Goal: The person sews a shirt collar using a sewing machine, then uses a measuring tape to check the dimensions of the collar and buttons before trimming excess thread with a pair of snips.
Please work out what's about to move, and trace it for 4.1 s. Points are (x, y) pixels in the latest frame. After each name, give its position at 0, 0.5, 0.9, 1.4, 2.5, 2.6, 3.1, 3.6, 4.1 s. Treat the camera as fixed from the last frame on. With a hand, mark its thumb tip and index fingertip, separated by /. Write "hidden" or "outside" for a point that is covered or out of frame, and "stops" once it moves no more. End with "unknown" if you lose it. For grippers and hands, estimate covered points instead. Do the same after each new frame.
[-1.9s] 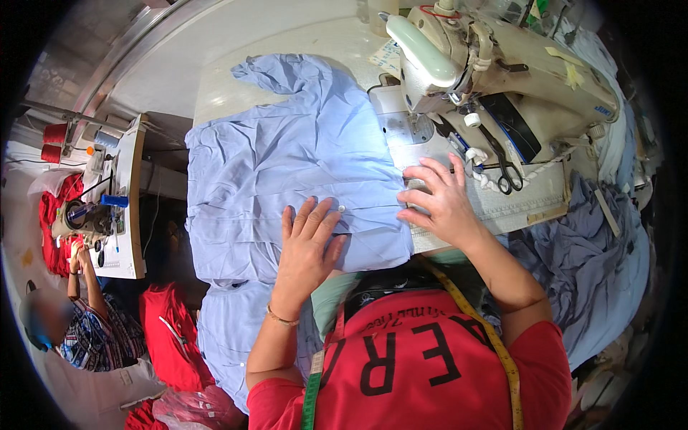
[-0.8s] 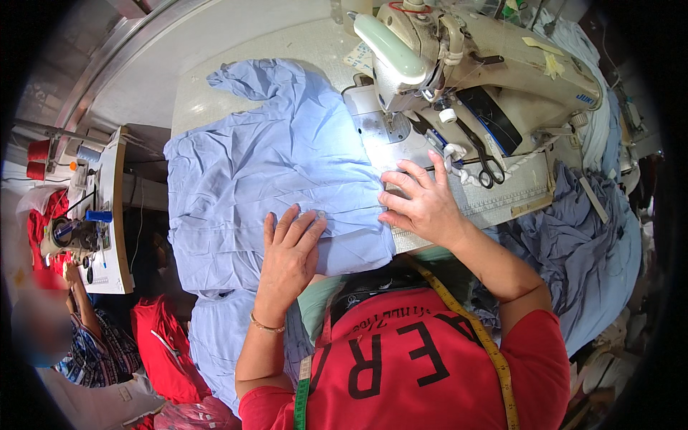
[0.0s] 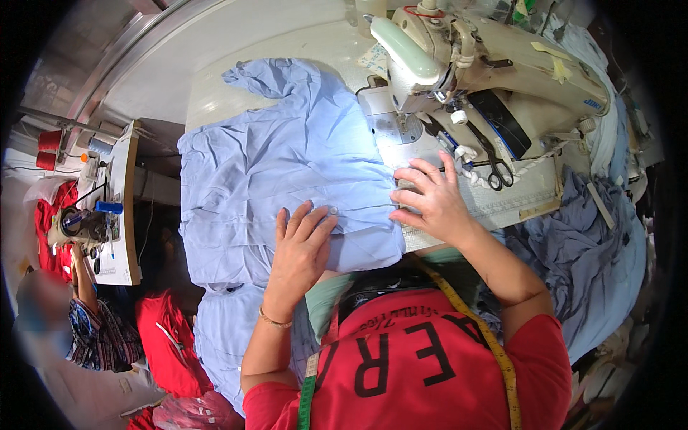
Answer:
light blue buttoned shirt: (288, 181) (286, 181) (284, 179) (282, 176) (279, 181) (279, 179) (280, 180) (281, 182) (302, 202)
left hand: (328, 241)/(332, 219) (363, 253)/(350, 218) (340, 225)/(328, 193) (337, 217)/(325, 189) (337, 241)/(327, 217) (337, 241)/(327, 218) (329, 237)/(320, 216) (324, 233)/(314, 215) (346, 243)/(331, 219)
right hand: (394, 218)/(400, 201) (395, 213)/(399, 196) (379, 182)/(384, 169) (384, 171)/(381, 153) (385, 201)/(379, 172) (385, 200)/(378, 172) (415, 187)/(404, 172) (386, 266)/(382, 241) (448, 229)/(438, 218)

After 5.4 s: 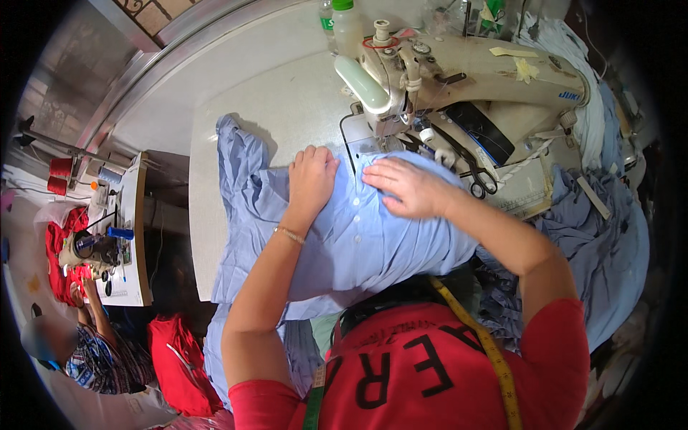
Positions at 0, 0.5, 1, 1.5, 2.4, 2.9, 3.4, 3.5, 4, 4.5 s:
light blue buttoned shirt: (339, 226) (340, 230) (333, 234) (333, 234) (332, 233) (323, 236) (330, 232) stops
left hand: (337, 163)/(328, 161) (344, 174)/(340, 163) (339, 171)/(333, 164) (342, 170)/(335, 168) (345, 174)/(341, 171) (319, 174)/(316, 163) (344, 243)/(332, 213) (345, 241)/(331, 210) (347, 239)/(335, 208) (315, 255)/(307, 242)
right hand: (388, 199)/(367, 181) (376, 220)/(369, 199) (362, 235)/(354, 209) (363, 249)/(359, 220) (361, 253)/(354, 226) (350, 254)/(339, 230) (363, 201)/(354, 188) (359, 205)/(346, 189) (358, 190)/(337, 174) (358, 191)/(342, 183)

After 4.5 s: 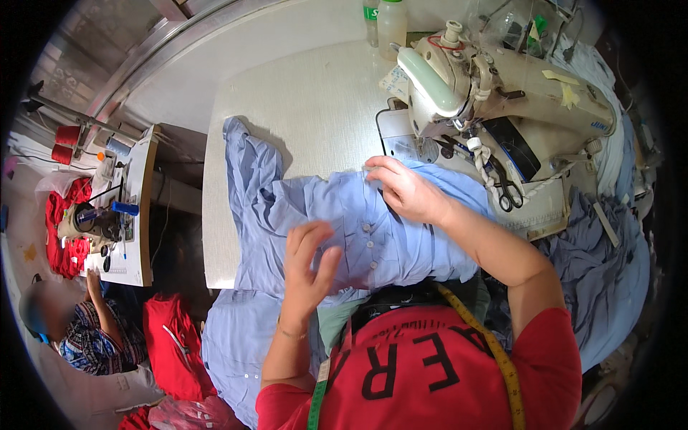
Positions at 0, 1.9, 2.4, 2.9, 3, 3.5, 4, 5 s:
light blue buttoned shirt: (353, 228) (252, 328) (294, 369) (374, 424) outside (370, 225) (359, 228) (362, 218)
left hand: (339, 252)/(332, 238) (30, 253)/(27, 232) unknown
right hand: (387, 189)/(372, 178) (483, 300)/(474, 281) unknown

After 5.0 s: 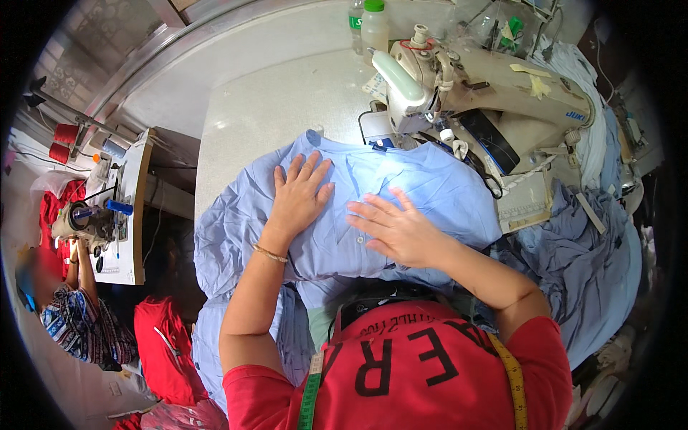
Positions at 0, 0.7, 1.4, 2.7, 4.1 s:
left hand: (328, 187)/(324, 163) (360, 190)/(362, 181) (146, 232)/(128, 221) (355, 319)/(356, 310) (359, 247)/(353, 221)
right hand: (375, 234)/(371, 207) (374, 231)/(372, 207) (376, 227)/(370, 205) (374, 220)/(367, 201) (405, 217)/(391, 199)

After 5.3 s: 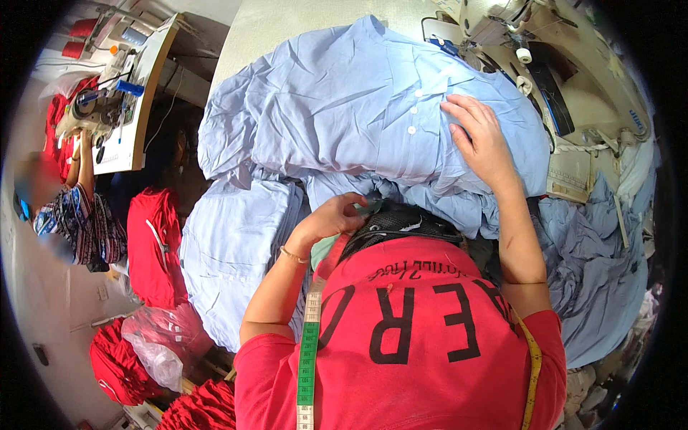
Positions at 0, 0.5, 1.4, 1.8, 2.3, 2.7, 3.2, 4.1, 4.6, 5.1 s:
yellow and multicolored measuring tape: (313, 306) (344, 214) (391, 151) (320, 124) (354, 134) (351, 133) (352, 116) (337, 284) (508, 289) (388, 194)
left hand: (364, 221)/(365, 212) (331, 156)/(345, 148) (398, 122)/(405, 89) (375, 71)/(371, 71) (408, 81)/(404, 76) (406, 84)/(404, 78) (379, 25)/(388, 22) (473, 285)/(496, 290) (478, 290)/(478, 285) (357, 47)/(358, 47)
right hand: (455, 127)/(446, 106) (428, 150)/(418, 135) (409, 108)/(400, 105) (424, 111)/(422, 104) (428, 124)/(428, 115) (431, 125)/(420, 109) (433, 119)/(427, 93) (420, 119)/(414, 102) stops

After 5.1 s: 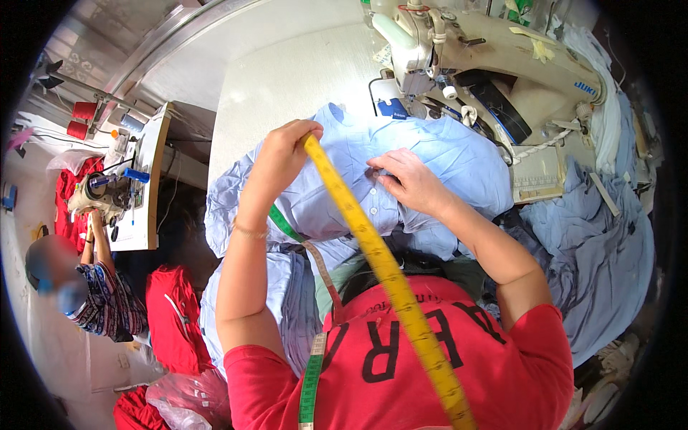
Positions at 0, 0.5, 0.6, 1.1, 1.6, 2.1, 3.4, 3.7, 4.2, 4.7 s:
yellow and multicolored measuring tape: (371, 247) (357, 239) (360, 237) (359, 233) (347, 216) (376, 214) (365, 204) (365, 205) (375, 206) (377, 206)
left hand: (315, 133)/(316, 132) (350, 150)/(356, 136) (352, 150)/(361, 137) (359, 136)/(356, 122) (362, 135)/(361, 137) (365, 155)/(363, 150) (364, 130)/(359, 131) (364, 130)/(361, 130) stops
right hand: (384, 179)/(373, 165) (383, 177)/(374, 152) (380, 179)/(374, 159) (386, 172)/(379, 164) (390, 173)/(388, 159) (390, 193)/(382, 179) (388, 193)/(380, 177) (387, 193)/(380, 176) (392, 185)/(379, 174) (395, 179)/(380, 174)

